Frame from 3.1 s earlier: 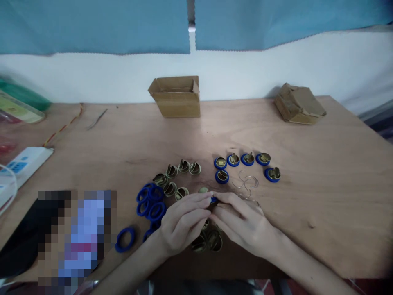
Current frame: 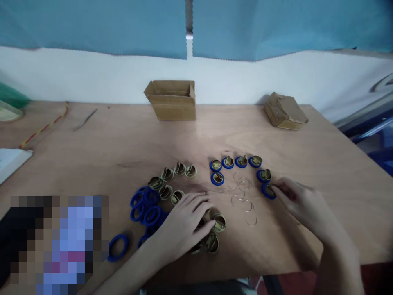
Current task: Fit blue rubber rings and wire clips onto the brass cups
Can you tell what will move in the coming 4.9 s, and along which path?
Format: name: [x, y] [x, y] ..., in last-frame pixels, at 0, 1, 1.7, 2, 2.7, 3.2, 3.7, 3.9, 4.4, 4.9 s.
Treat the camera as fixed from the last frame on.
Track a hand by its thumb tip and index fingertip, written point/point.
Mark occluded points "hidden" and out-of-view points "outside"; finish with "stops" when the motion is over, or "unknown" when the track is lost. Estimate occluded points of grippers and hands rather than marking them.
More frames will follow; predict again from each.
brass cup: hidden [187, 181] [160, 168] [190, 180] [200, 185] [205, 187] [205, 189] stops
blue rubber ring: hidden hidden [161, 219] [209, 182] [206, 187] stops
left hand: [211, 220]/[215, 209] [185, 187]/[182, 176] [166, 169]/[159, 160] [197, 188]/[189, 174] [200, 192]/[194, 173] [202, 195]/[208, 177] [201, 192]/[206, 180] [200, 193]/[206, 181] [201, 190]/[204, 179] [200, 188]/[206, 183]
right hand: [274, 186]/[275, 191] [218, 186]/[221, 193] [166, 222]/[168, 224] [210, 197]/[204, 197] [210, 196]/[203, 178] [210, 195]/[203, 177] [208, 200]/[207, 173] [214, 195]/[206, 176] [211, 189]/[202, 186] [213, 189]/[205, 188]

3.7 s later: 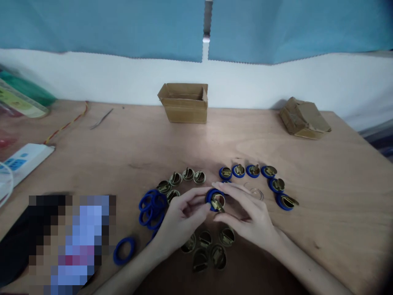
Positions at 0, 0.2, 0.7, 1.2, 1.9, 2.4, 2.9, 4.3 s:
brass cup: [217, 202] [215, 201] [215, 200] [215, 202] [216, 200] [215, 202] [203, 202] [199, 204]
blue rubber ring: [215, 200] [215, 200] [214, 199] [215, 200] [216, 197] [215, 197] [205, 200] [200, 203]
left hand: [212, 204]/[217, 190] [210, 204]/[217, 191] [212, 201]/[216, 189] [211, 198]/[217, 193] [211, 206]/[217, 188] [204, 200]/[208, 186] [212, 207]/[209, 182] [211, 203]/[211, 194]
right hand: [218, 213]/[219, 184] [226, 209]/[218, 187] [223, 201]/[213, 196] [225, 201]/[215, 198] [226, 199]/[219, 198] [224, 202]/[219, 200] [220, 209]/[214, 200] [245, 187]/[248, 184]

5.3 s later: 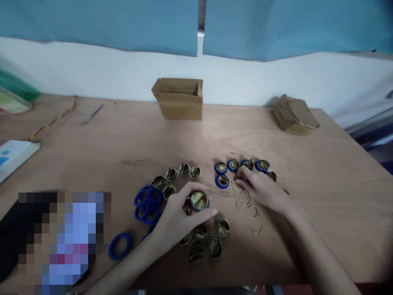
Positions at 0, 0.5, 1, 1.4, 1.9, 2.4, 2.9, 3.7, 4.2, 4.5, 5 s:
brass cup: [199, 200] [197, 197] [198, 197] [198, 199] [204, 202] [206, 201] [207, 203] [206, 209] [204, 210] [206, 205] [203, 206]
blue rubber ring: [200, 201] [198, 198] [198, 198] [198, 200] [203, 203] [204, 201] [205, 203] [203, 210] [202, 211] [202, 206] [208, 203]
thin wire clip: hidden hidden hidden [235, 189] [241, 185] [214, 195] [212, 201] hidden hidden hidden hidden
left hand: [213, 208]/[208, 194] [212, 205]/[207, 192] [211, 206]/[204, 189] [211, 209]/[204, 189] [216, 220]/[211, 192] [213, 214]/[211, 188] [214, 212]/[215, 191] [204, 212]/[212, 202] [200, 210]/[213, 204] [206, 211]/[208, 193] [210, 213]/[210, 191]
right hand: [239, 178]/[239, 181] [231, 179]/[237, 181] [233, 186]/[236, 184] [233, 187]/[238, 189] [238, 184]/[246, 192] [216, 210]/[221, 210] [212, 208]/[219, 210] [213, 211]/[209, 216] [211, 212]/[207, 217] [208, 211]/[214, 209] [211, 210]/[215, 214]

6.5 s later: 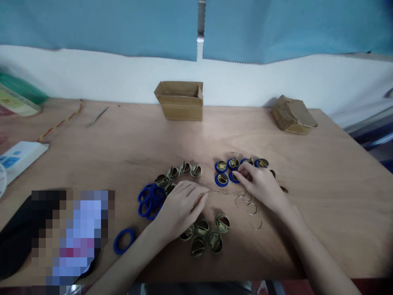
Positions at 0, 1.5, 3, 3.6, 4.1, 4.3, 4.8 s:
brass cup: hidden [168, 173] [207, 192] [203, 189] [206, 189] [206, 191] [205, 196]
blue rubber ring: hidden [173, 221] [207, 192] [204, 188] stops
left hand: [203, 194]/[209, 193] [171, 180]/[171, 169] [205, 195]/[208, 179] [200, 192]/[203, 175] [203, 195]/[206, 180] [202, 192]/[207, 179] [198, 190]/[204, 177]
right hand: [235, 171]/[239, 176] [206, 198]/[208, 202] [212, 201]/[204, 185] [216, 189]/[211, 180] [213, 191]/[205, 183] [216, 191]/[206, 182] [215, 190]/[207, 186]

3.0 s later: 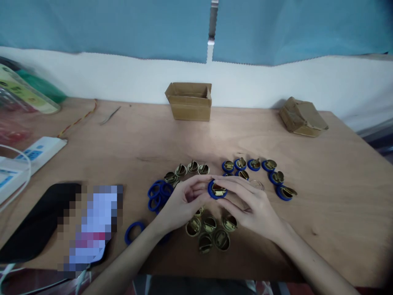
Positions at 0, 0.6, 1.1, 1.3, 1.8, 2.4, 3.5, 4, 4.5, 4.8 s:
brass cup: [218, 189] [213, 187] [216, 187] [216, 188] [215, 194] [210, 188] [209, 197] [211, 196] [213, 197] [213, 199]
blue rubber ring: [217, 189] [213, 186] [215, 186] [216, 186] [215, 186] [209, 188] [208, 198] [209, 197] stops
thin wire clip: hidden hidden hidden hidden hidden hidden hidden [255, 189] [239, 200] [222, 200]
left hand: [215, 193]/[217, 178] [209, 189]/[212, 173] [213, 193]/[215, 178] [211, 190]/[216, 177] [207, 188]/[213, 176] [213, 196]/[210, 176] [214, 203]/[214, 193] [214, 204]/[214, 190] [218, 208]/[209, 174] [217, 206]/[209, 179]
right hand: [221, 199]/[215, 182] [225, 188]/[220, 178] [222, 189]/[214, 181] [225, 190]/[215, 180] [224, 189]/[216, 185] [232, 185]/[226, 179] [250, 182]/[256, 183] [256, 183]/[258, 186] [244, 197]/[245, 199] [224, 209]/[227, 209]

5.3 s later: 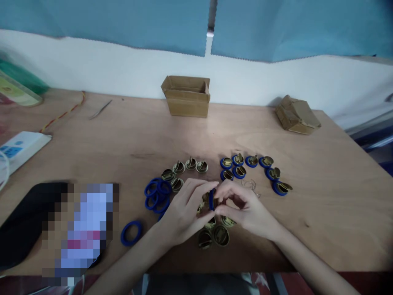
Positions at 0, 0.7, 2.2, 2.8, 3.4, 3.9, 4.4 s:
blue rubber ring: [211, 199] [211, 197] [220, 201] [218, 196] [218, 203] [219, 195] [216, 196]
left hand: [212, 203]/[217, 187] [207, 205]/[217, 194] [215, 212]/[220, 210] [213, 208]/[218, 202] [217, 207]/[222, 194] [215, 200]/[219, 188] [209, 204]/[219, 188]
right hand: [215, 208]/[216, 204] [213, 209]/[219, 209] [222, 211]/[229, 220] [218, 211]/[223, 213] [219, 196]/[228, 192] [229, 192]/[234, 191] [217, 205]/[214, 202]

